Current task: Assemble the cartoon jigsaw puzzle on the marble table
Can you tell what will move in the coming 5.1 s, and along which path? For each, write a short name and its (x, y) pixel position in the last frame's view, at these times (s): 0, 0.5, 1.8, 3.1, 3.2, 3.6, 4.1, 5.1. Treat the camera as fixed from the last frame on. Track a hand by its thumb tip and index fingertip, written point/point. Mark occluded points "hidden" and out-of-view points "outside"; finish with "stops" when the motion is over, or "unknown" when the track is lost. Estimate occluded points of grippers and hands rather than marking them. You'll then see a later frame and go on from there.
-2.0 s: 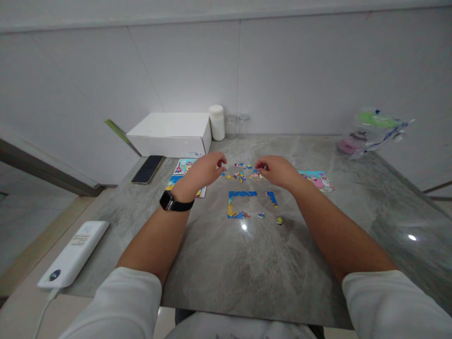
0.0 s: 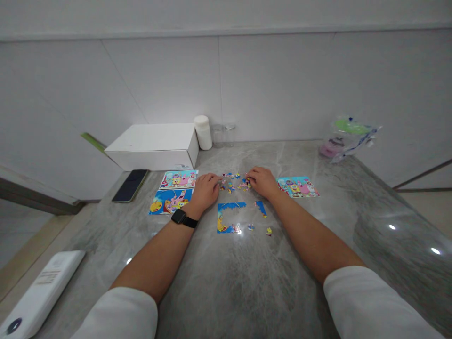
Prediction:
left hand: (217, 185)/(222, 180) (217, 185)/(222, 180) (218, 185)/(223, 179) (219, 185)/(224, 179) (219, 186)/(223, 179) (220, 186)/(224, 180) (210, 184)/(218, 178) (205, 177)/(208, 172)
right hand: (250, 178)/(245, 179) (259, 176)/(254, 178) (248, 182)/(248, 180) (258, 174)/(254, 173) (255, 175)/(252, 173) (252, 178)/(249, 176) (254, 176)/(251, 173) (245, 189)/(234, 189)

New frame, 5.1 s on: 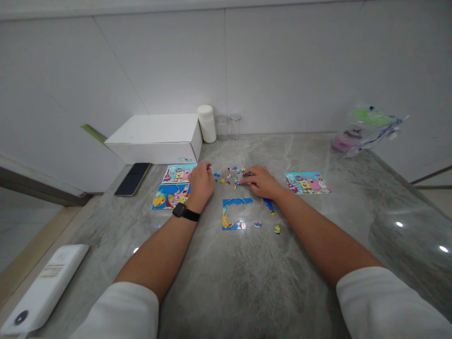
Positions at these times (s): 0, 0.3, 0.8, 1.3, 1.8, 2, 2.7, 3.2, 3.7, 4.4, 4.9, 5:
red and white puzzle piece: hidden hidden hidden hidden hidden hidden hidden (225, 179) (228, 170) (241, 203) (244, 216) (249, 216)
left hand: (209, 171)/(212, 165) (201, 163)/(207, 166) (205, 164)/(213, 169) (207, 165)/(214, 171) (206, 165)/(214, 168) (209, 166)/(216, 169) (223, 173)/(225, 169) (225, 179)/(223, 178) (228, 171)/(224, 171) (241, 204)/(240, 195) (239, 207)/(237, 192) (232, 200)/(233, 191)
right hand: (251, 184)/(239, 184) (254, 178)/(245, 177) (255, 176)/(246, 176) (255, 176)/(247, 177) (255, 176)/(248, 177) (255, 176)/(248, 177) (254, 176)/(247, 177) (251, 175)/(245, 176) (251, 174)/(244, 176) (265, 183)/(257, 180) (245, 218)/(246, 215) (249, 217)/(251, 215)

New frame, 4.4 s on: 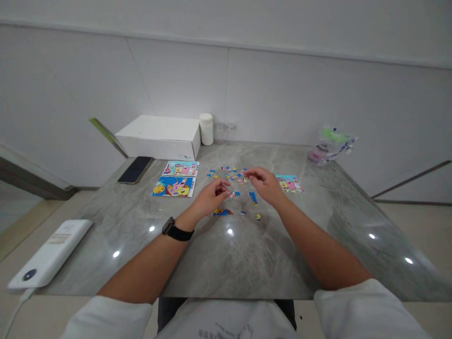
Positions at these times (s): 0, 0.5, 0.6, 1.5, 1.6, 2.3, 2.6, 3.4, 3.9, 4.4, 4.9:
red and white puzzle piece: (230, 193) (231, 204) (236, 202) (235, 210) stops
left hand: (231, 193)/(230, 187) (229, 195)/(228, 185) (224, 189)/(225, 183) (236, 203)/(233, 210) (235, 204)/(233, 209) (229, 208)/(230, 210) (230, 212)/(233, 213) stops
right hand: (251, 177)/(244, 175) (233, 204)/(234, 203) (236, 203)/(238, 203) (238, 210)/(233, 206) (237, 211)/(232, 207) (236, 214)/(234, 213) (236, 214)/(234, 214) (242, 210)/(240, 208) (244, 214)/(242, 212) (240, 215)/(239, 214) (242, 215)/(238, 214)

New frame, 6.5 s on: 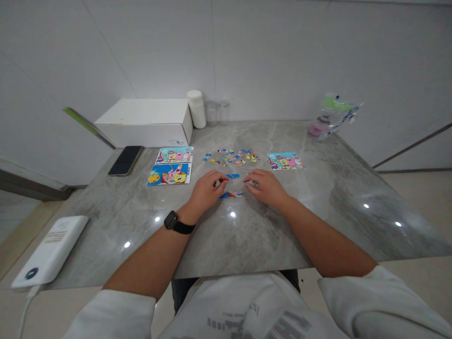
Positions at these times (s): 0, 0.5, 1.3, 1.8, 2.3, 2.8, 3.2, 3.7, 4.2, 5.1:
yellow patterned puzzle piece: hidden hidden hidden hidden hidden (256, 159) (256, 159) (256, 161) (240, 169) (233, 176)
left hand: (226, 182)/(228, 182) (202, 161)/(206, 168) (205, 164)/(209, 170) (207, 165)/(210, 171) (208, 166)/(211, 172) (208, 165)/(210, 171) (211, 167)/(213, 173) (219, 170)/(220, 178) (224, 174)/(222, 177) (230, 180)/(229, 186)
right hand: (246, 185)/(243, 184) (262, 195)/(262, 191) (262, 187)/(258, 185) (256, 182)/(247, 178) (253, 183)/(245, 180) (260, 172)/(254, 168) (257, 159)/(255, 158) (255, 163)/(255, 163) (240, 171)/(240, 171) (233, 177)/(233, 174)

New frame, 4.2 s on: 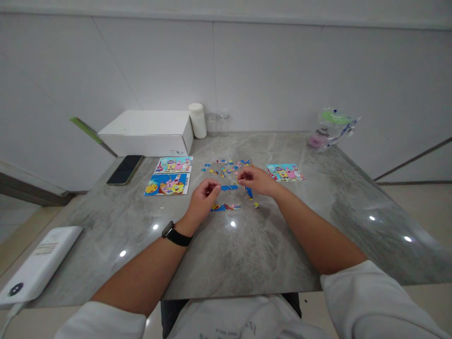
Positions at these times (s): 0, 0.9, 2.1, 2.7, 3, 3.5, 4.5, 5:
yellow patterned puzzle piece: (238, 181) (230, 189) (242, 199) (241, 205) stops
left hand: (221, 186)/(219, 188) (228, 192)/(227, 198) (230, 204)/(232, 204) (235, 213)/(239, 213) stops
right hand: (238, 182)/(239, 182) (230, 189)/(230, 186) (244, 198)/(241, 199) (244, 203)/(239, 204) (243, 203)/(239, 203) (243, 203)/(240, 204) (261, 203)/(259, 199) (257, 209)/(258, 203)

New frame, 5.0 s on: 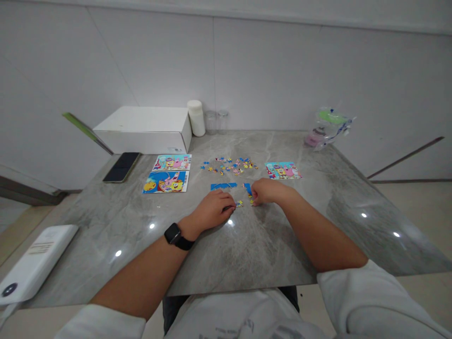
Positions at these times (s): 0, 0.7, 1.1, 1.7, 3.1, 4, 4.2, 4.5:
yellow and blue puzzle piece: hidden (250, 166) (250, 166) (252, 168) (251, 169) (234, 178) (228, 185) (227, 185)
left hand: (234, 208)/(236, 210) (234, 206)/(235, 207) (234, 202)/(235, 205) (230, 198)/(232, 201) (223, 189)/(227, 191) (225, 189)/(227, 187) (226, 189)/(226, 189) (225, 188)/(225, 193)
right hand: (256, 206)/(257, 201) (257, 180)/(255, 179) (251, 174)/(246, 170) (252, 173)/(250, 167) (253, 174)/(251, 172) (235, 178)/(234, 179) (232, 183)/(230, 184) (229, 186)/(228, 185)

